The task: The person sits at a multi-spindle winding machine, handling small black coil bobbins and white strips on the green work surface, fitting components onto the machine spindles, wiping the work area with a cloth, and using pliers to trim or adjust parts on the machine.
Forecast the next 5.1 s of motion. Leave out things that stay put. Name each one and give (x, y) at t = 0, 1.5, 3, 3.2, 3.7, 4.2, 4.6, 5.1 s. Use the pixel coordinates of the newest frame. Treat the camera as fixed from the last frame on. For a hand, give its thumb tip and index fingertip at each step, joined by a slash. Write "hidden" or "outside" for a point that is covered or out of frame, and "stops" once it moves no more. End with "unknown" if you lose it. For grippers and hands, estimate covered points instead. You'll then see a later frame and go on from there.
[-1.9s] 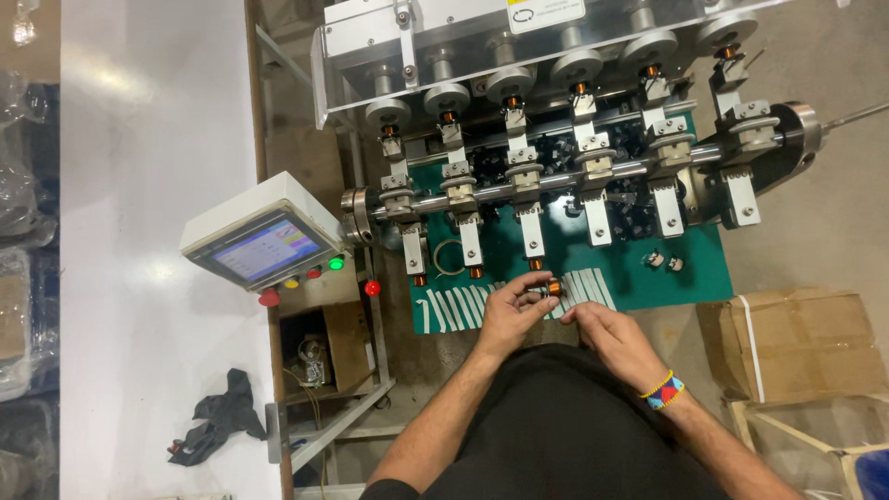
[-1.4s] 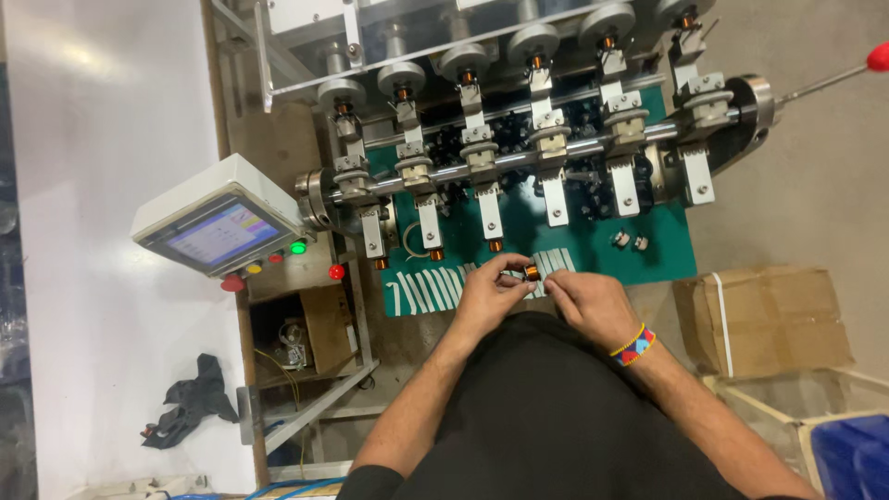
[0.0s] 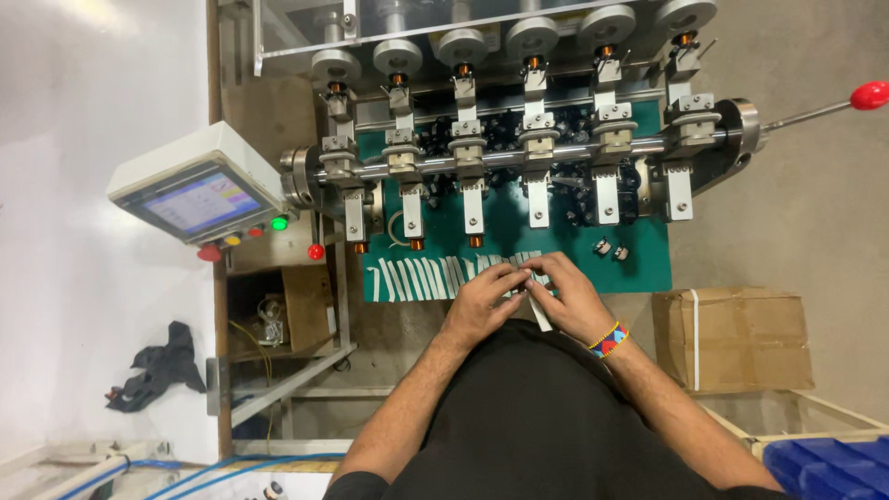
black bobbin with copper coil: (525, 281) (536, 305) (583, 250) stops
black bobbin with copper coil: (475, 240) (475, 240) (477, 300) (474, 269) (507, 274) (543, 264) (567, 279) (539, 264)
left hand: (521, 298)/(525, 268) (535, 300)/(528, 274) (480, 313)/(489, 288) (483, 285)/(478, 256) (510, 288)/(509, 263) (542, 285)/(540, 259) (558, 291)/(559, 267) (534, 277)/(528, 254)
right hand: (532, 286)/(529, 267) (545, 314)/(542, 293) (496, 282)/(495, 314) (509, 289)/(502, 304) (537, 286)/(533, 293) (561, 287)/(560, 298) (575, 284)/(571, 288) (537, 304)/(533, 307)

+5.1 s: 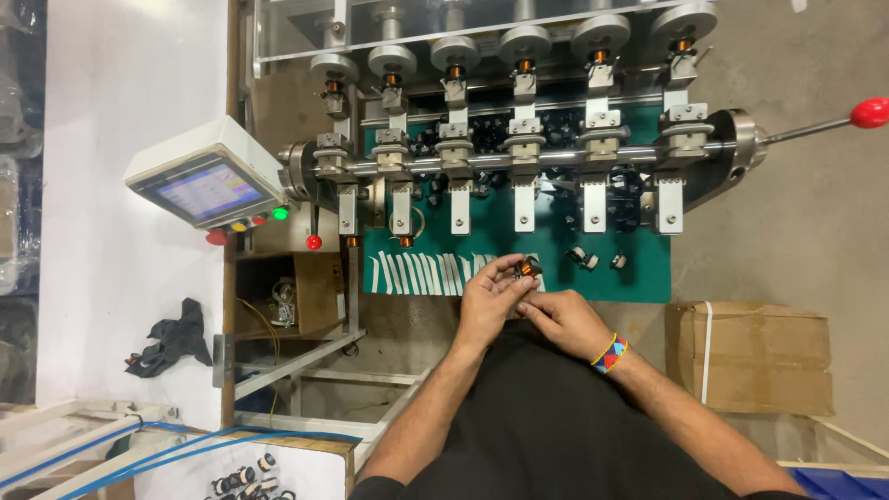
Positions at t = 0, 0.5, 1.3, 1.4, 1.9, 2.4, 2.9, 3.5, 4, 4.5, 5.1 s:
black bobbin with copper coil: (526, 268) (454, 298) (509, 301) (504, 286) (521, 268) (575, 275) (570, 290) (565, 307) (578, 245) (583, 239) (583, 239)
black bobbin with copper coil: (404, 240) (404, 240) (404, 240) (404, 240) hidden hidden hidden hidden (392, 235) (391, 263) (424, 279)
white tape strip: (540, 282) (540, 278) (515, 323) (516, 304) (541, 292) hidden hidden hidden hidden hidden hidden
left hand: (523, 280)/(520, 257) (462, 309)/(461, 287) (504, 308)/(518, 287) (505, 294)/(514, 271) (540, 261)/(545, 250) (567, 264)/(563, 255) (601, 261)/(590, 255) (552, 300)/(539, 286) (416, 225)/(392, 213) (406, 254)/(410, 252) (412, 296)/(415, 270)
right hand: (525, 307)/(522, 309) (530, 262)/(536, 257) (520, 308)/(529, 296) (518, 312)/(523, 310) (550, 282)/(556, 279) (562, 275)/(562, 268) (582, 288)/(584, 290) (559, 314)/(563, 311) (560, 258)/(574, 255) (464, 279)/(463, 262) (445, 264)/(444, 295)

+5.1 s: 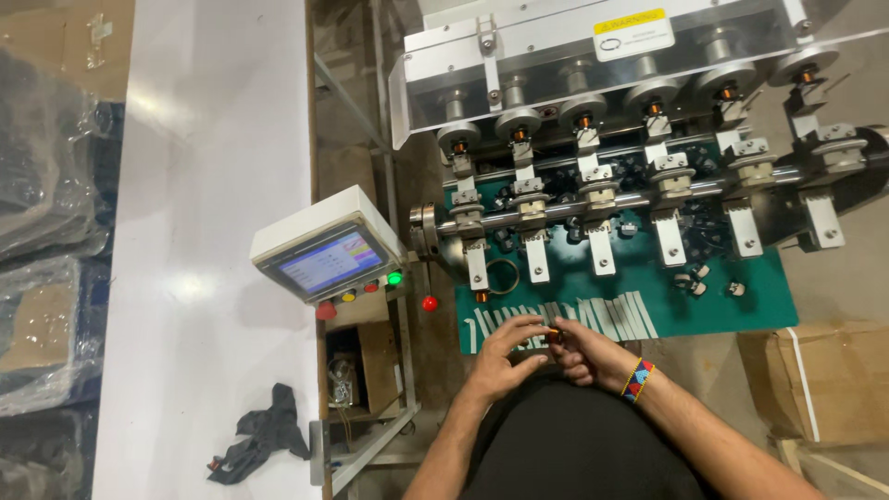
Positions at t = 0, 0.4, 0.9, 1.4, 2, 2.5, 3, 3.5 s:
black bobbin with copper coil: (551, 333) (570, 303) (623, 305) (587, 329) (597, 329) (579, 322) (592, 346) (616, 333)
white tape strip: (646, 315) (646, 315) (646, 315) (646, 315) (623, 355) (606, 336) (597, 345) (622, 333)
left hand: (541, 354)/(541, 325) (578, 317)/(571, 292) (634, 320)/(624, 295) (604, 341)/(584, 320) (607, 345)/(594, 310) (594, 336)/(591, 309) (589, 345)/(599, 332) (616, 349)/(610, 320)
right hand: (557, 317)/(563, 349) (600, 324)/(591, 341) (657, 328)/(656, 333) (632, 323)/(626, 312) (632, 348)/(627, 336) (618, 364)/(614, 375) (615, 336)/(612, 326) (634, 328)/(629, 321)

